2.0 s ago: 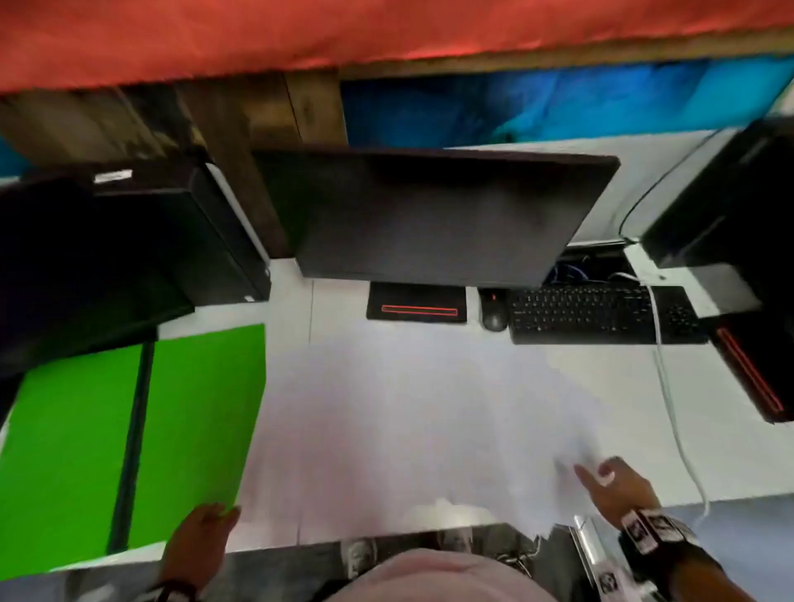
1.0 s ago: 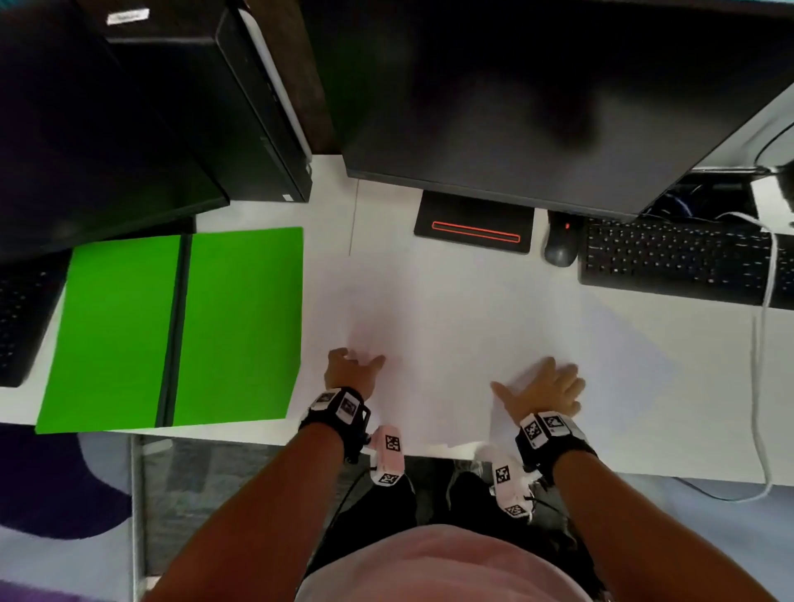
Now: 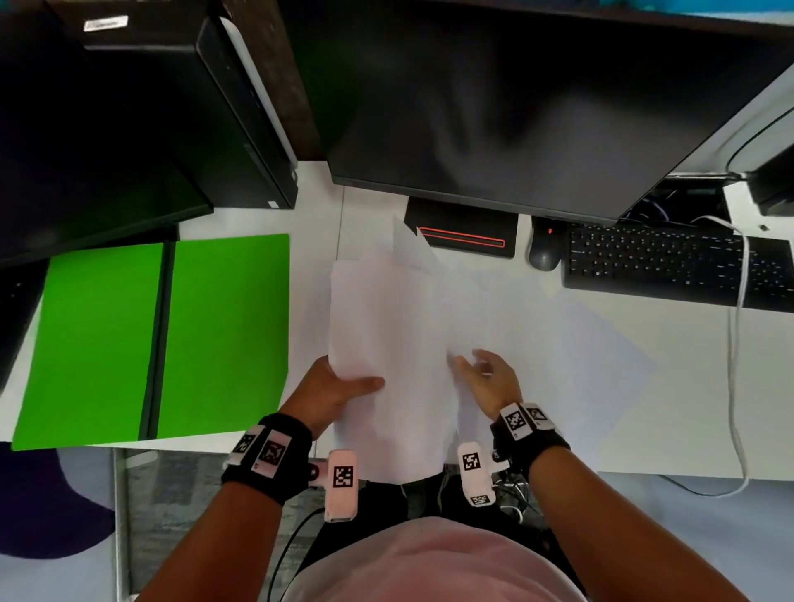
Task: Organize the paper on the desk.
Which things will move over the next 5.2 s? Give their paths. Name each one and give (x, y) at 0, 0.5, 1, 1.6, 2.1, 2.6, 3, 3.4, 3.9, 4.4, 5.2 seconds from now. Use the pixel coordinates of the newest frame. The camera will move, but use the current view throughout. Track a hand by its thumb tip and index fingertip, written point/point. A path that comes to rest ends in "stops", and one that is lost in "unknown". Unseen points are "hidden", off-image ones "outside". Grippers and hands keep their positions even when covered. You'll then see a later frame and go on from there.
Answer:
stack of white paper sheets: (395, 360) (394, 328) (397, 358) (413, 284) (421, 296) (422, 325) (476, 358) (471, 371) (466, 375) (465, 374) (465, 357)
left hand: (387, 386)/(380, 360) (382, 366)/(384, 325) (362, 376)/(357, 357) (367, 338)/(350, 311) (374, 346)/(361, 328) (381, 334)/(362, 342) (336, 359)/(301, 349) (355, 357)/(311, 357) (381, 353)/(355, 352) (366, 365)/(356, 367) (317, 362)/(318, 353)
right hand: (454, 355)/(470, 354) (462, 349)/(424, 371) (461, 328)/(457, 322) (462, 334)/(471, 323) (461, 340)/(475, 347) (460, 340)/(470, 334) (506, 363)/(519, 369) (494, 374)/(516, 375) (498, 371)/(526, 364) (499, 378)/(521, 370) (486, 362)/(507, 363)

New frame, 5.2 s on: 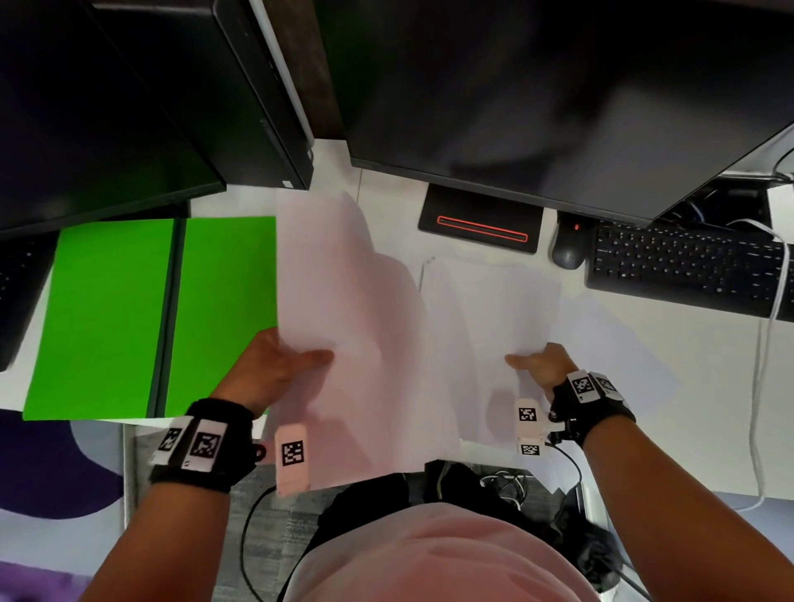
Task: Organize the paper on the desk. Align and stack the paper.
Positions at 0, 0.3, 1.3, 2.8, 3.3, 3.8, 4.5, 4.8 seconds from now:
stack of white paper sheets: (478, 354) (414, 357) (438, 344) (447, 360) (436, 357) (437, 354) (429, 350) (450, 350)
left hand: (330, 356)/(331, 347) (368, 361)/(374, 340) (394, 368)/(393, 347) (375, 357)/(362, 355) (380, 360)/(368, 357) stops
right hand: (500, 362)/(521, 362) (485, 364)/(493, 370) (493, 333)/(485, 346) (579, 363)/(627, 406) (513, 344)/(561, 368) (498, 347)/(542, 361) (496, 350)/(515, 352) (540, 349)/(549, 348)

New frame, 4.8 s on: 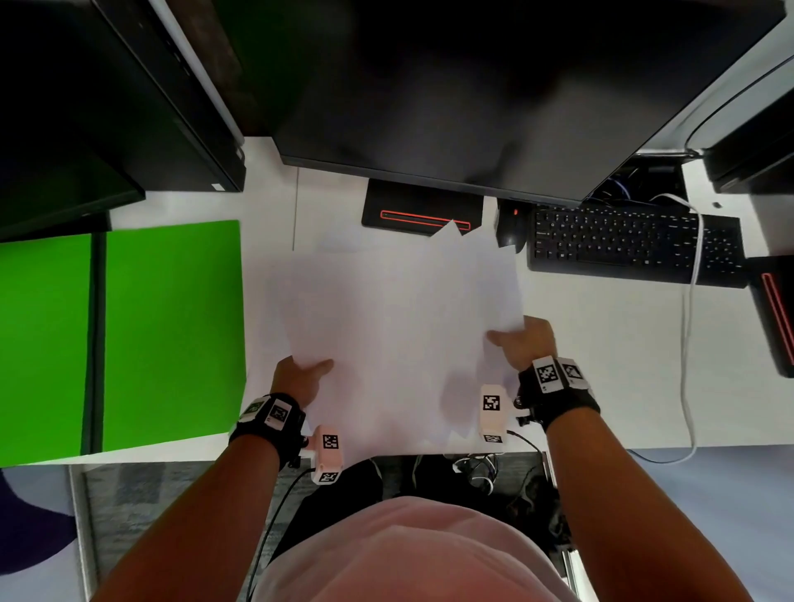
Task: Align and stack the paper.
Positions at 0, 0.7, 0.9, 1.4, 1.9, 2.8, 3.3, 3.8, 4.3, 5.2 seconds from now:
stack of white paper sheets: (403, 345) (430, 338) (390, 358) (376, 362) (370, 318) (398, 288) (457, 336) (473, 371) stops
left hand: (333, 362)/(323, 359) (342, 365)/(330, 363) (320, 356)/(330, 362) (356, 367)/(343, 365) (356, 359)/(355, 328) (351, 321)/(337, 302) (376, 336)/(356, 321) (327, 336)/(269, 325) (319, 330)/(302, 331) (317, 328)/(285, 303)
right hand: (489, 335)/(498, 333) (486, 345)/(492, 338) (425, 366)/(438, 349) (404, 361)/(430, 338) (431, 347)/(422, 330) (438, 325)/(448, 315) (479, 350)/(481, 338) (500, 380)/(510, 387) (504, 377)/(515, 373) (507, 379)/(516, 376)

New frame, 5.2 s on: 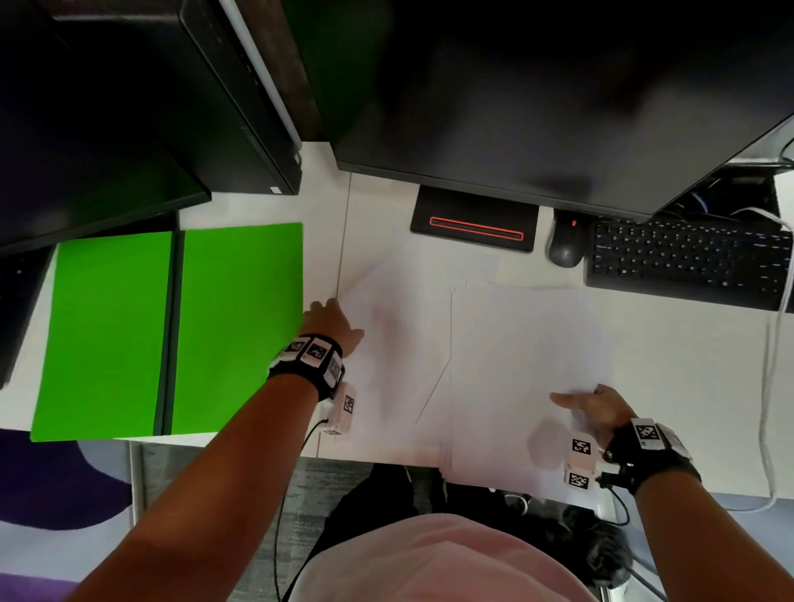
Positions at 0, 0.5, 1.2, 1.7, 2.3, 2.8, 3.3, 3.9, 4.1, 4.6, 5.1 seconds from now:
stack of white paper sheets: (521, 387) (522, 387) (516, 387) (511, 385) (537, 394) (548, 385) (437, 314) (439, 371) (451, 366) (449, 344) (452, 315)
left hand: (360, 332)/(332, 306) (382, 341)/(342, 338) (418, 331)/(395, 335) (428, 338)/(418, 340) (391, 334)/(376, 346) (322, 327)/(324, 334) (368, 308)/(369, 308) (384, 353)/(370, 352) (403, 358)/(381, 345) (412, 348)/(371, 316) (416, 327)/(380, 327)
right hand: (555, 402)/(566, 399) (550, 399)/(554, 393) (553, 400)/(558, 395) (554, 399)/(562, 393) (573, 410)/(580, 411) (585, 406)/(588, 401) (513, 372)/(508, 375) (500, 340)/(500, 359) (479, 354)/(502, 367) (490, 381)/(503, 370) (502, 348)/(510, 329)

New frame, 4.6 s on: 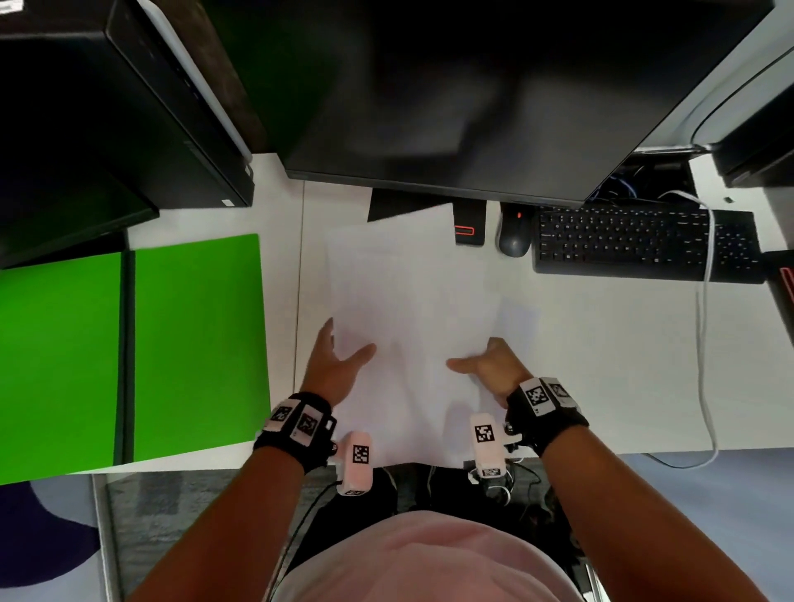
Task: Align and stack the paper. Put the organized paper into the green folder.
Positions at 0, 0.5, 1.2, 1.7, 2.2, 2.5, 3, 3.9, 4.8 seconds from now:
stack of white paper sheets: (409, 338) (405, 307) (433, 296) (550, 382) (525, 390) (515, 386) (463, 363) (396, 309) (411, 294)
left hand: (374, 345)/(332, 319) (372, 321)/(337, 325) (383, 314)/(363, 291) (427, 359)/(368, 326) (407, 360)/(355, 343) (385, 348)/(367, 353) (366, 359)/(374, 329) (346, 319)/(337, 311) (356, 302)/(334, 302)
right hand: (450, 368)/(461, 356) (456, 334)/(461, 315) (470, 323)/(479, 314) (573, 392)/(580, 397) (552, 395)/(555, 384) (541, 395)/(546, 387) (488, 369)/(498, 370) (501, 282)/(471, 284) (456, 307)/(468, 300)

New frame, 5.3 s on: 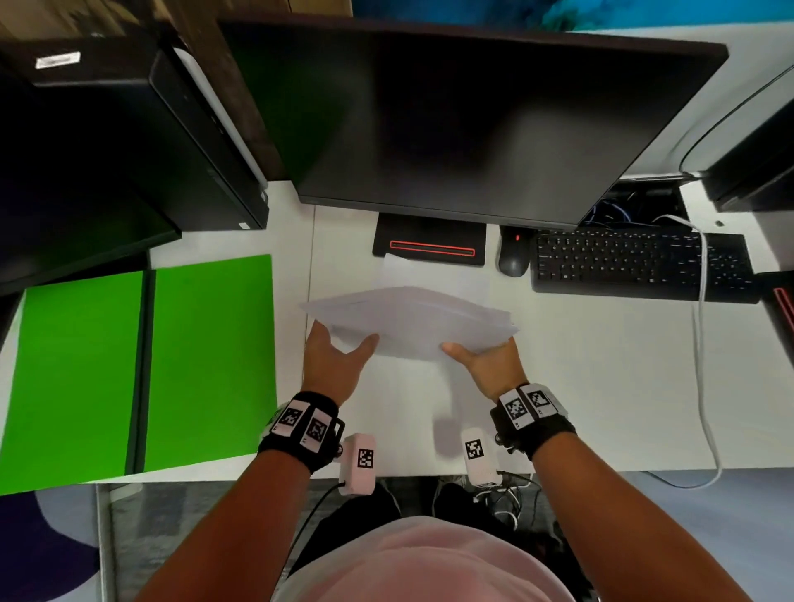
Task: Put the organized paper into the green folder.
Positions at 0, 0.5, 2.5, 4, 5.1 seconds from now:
stack of white paper sheets: (409, 323) (418, 284) (424, 303) (401, 321) (416, 312)
left hand: (377, 334)/(341, 317) (354, 315)/(328, 281) (375, 309)/(354, 300) (473, 354)/(467, 297) (342, 271)/(343, 275)
right hand: (445, 346)/(460, 329) (470, 304)/(483, 277) (448, 326)/(462, 308) (442, 331)/(445, 310) (447, 324)/(457, 312)

